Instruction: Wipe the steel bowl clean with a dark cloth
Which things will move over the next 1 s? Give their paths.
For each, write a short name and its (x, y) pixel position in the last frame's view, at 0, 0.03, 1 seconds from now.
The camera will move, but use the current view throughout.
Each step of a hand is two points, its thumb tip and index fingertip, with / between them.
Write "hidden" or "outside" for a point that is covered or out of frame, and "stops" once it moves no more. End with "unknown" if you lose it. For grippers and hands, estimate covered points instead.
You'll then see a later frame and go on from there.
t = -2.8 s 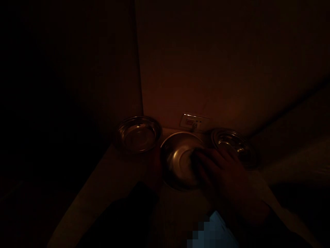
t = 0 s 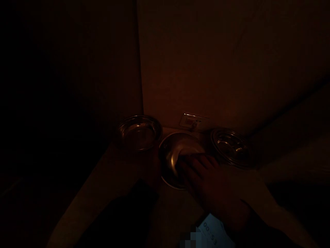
dark cloth: (185, 167) (184, 168) (203, 163)
right hand: (184, 172)/(178, 162) (184, 175)/(178, 165) (206, 167)/(200, 155)

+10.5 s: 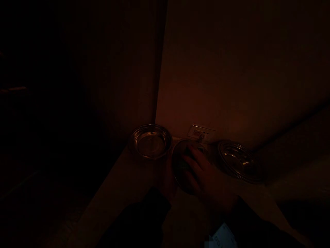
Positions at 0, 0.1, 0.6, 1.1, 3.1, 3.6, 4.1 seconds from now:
dark cloth: (186, 164) (185, 162) (187, 167) (185, 161) (186, 162) (183, 152) (182, 153)
right hand: (185, 173)/(180, 158) (183, 173)/(179, 156) (187, 176)/(183, 163) (184, 172)/(179, 155) (187, 176)/(180, 161) (181, 158)/(178, 146) (181, 154)/(179, 144)

